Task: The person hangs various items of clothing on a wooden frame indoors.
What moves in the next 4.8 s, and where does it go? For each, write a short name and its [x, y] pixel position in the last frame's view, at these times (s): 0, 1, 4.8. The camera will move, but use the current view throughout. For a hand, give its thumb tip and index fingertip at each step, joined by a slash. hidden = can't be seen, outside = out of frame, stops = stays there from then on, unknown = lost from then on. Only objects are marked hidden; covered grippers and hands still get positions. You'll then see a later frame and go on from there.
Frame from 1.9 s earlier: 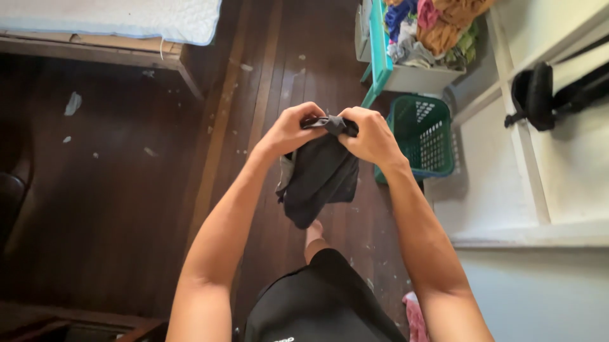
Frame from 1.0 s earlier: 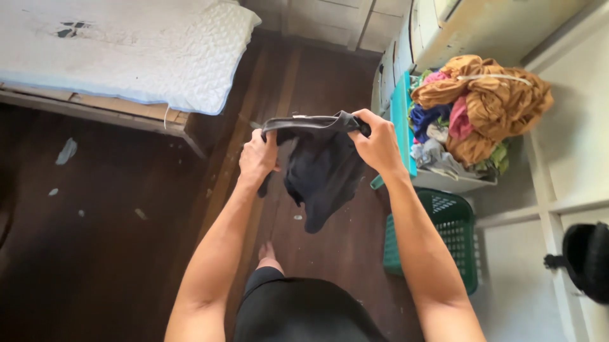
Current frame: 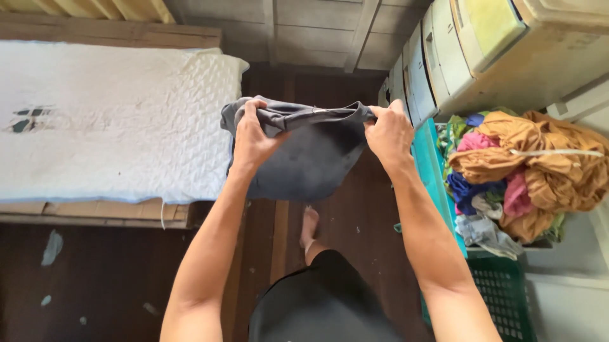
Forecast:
dark gray shirt: [300, 150] outside outside
left hand: [285, 127]/[263, 105] outside outside
right hand: [366, 117]/[367, 108] outside outside

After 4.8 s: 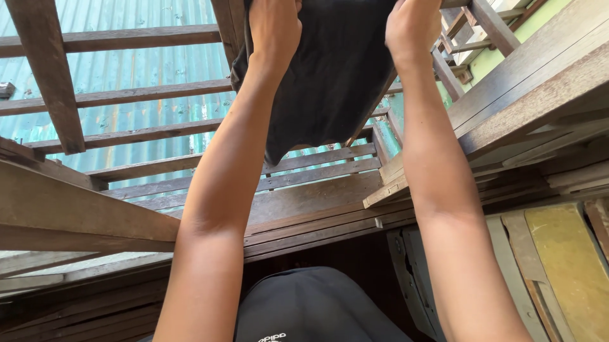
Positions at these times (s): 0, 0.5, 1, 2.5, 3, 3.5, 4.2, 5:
dark gray shirt: [328, 71] [327, 76] [330, 78] hidden hidden [333, 73] [333, 78] [281, 149]
left hand: [293, 2]/[294, 7] outside/[286, 2] [305, 50]/[297, 50] unknown

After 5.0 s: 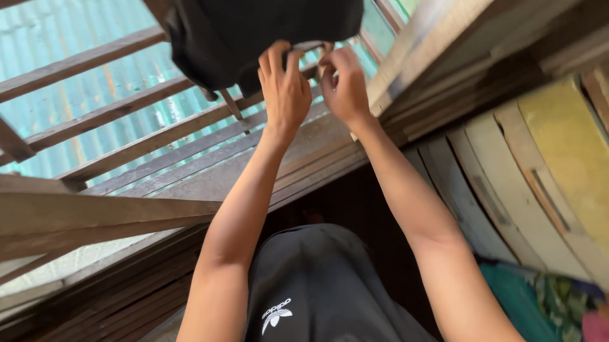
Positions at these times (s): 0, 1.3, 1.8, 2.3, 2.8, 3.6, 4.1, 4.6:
small white clothespin: [354, 137] [371, 156] [316, 143] [279, 132] hidden hidden hidden hidden
left hand: [293, 77]/[298, 50] [348, 180]/[359, 165] [304, 163]/[307, 148] [281, 154]/[280, 137] [277, 154]/[275, 138] [308, 137]/[313, 133] [429, 180]/[437, 177] [593, 331]/[596, 333]
right hand: [331, 68]/[325, 61] [365, 180]/[368, 157] [324, 157]/[315, 145] [287, 130]/[291, 128] [296, 123]/[291, 114] [327, 122]/[329, 126] [459, 175]/[453, 184] outside

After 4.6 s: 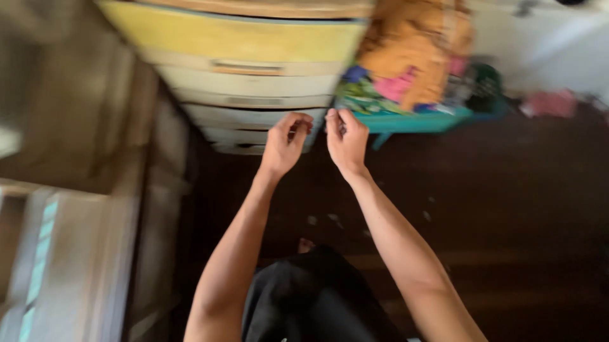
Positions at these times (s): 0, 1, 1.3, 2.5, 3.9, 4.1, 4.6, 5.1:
left hand: [304, 123]/[309, 121] [562, 141]/[569, 144] outside outside outside outside outside outside
right hand: [331, 110]/[332, 122] [607, 152]/[589, 157] outside outside outside outside outside outside

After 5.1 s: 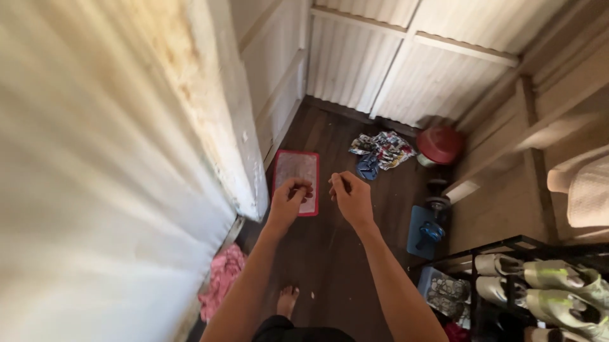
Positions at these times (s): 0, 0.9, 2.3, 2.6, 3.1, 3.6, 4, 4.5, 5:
left hand: [305, 188]/[310, 185] [377, 120]/[381, 119] [419, 60]/[421, 62] [420, 62]/[423, 63] [426, 72]/[429, 74] [417, 101]/[420, 102] [405, 118]/[407, 120] [389, 143]/[390, 142] [381, 159]/[381, 158]
right hand: [334, 174]/[331, 183] [403, 105]/[398, 115] [439, 43]/[435, 49] [438, 45]/[434, 51] [444, 58]/[440, 64] [445, 94]/[443, 98] [423, 122]/[422, 124] [398, 152]/[398, 151] [386, 163]/[388, 164]

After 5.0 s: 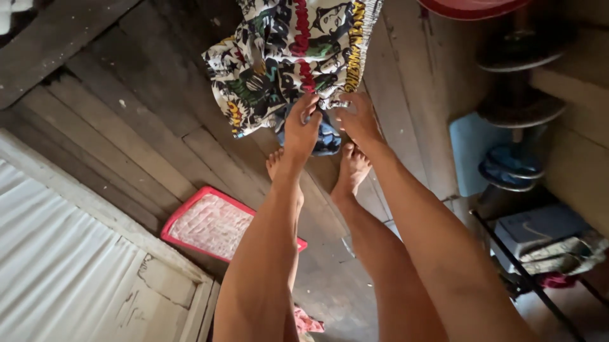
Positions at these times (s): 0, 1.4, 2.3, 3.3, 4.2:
comic-print shorts: [293, 59] [291, 105] hidden hidden outside
left hand: [317, 113]/[312, 94] [307, 184]/[301, 155] unknown
right hand: [337, 109]/[341, 98] [334, 190]/[311, 159] unknown

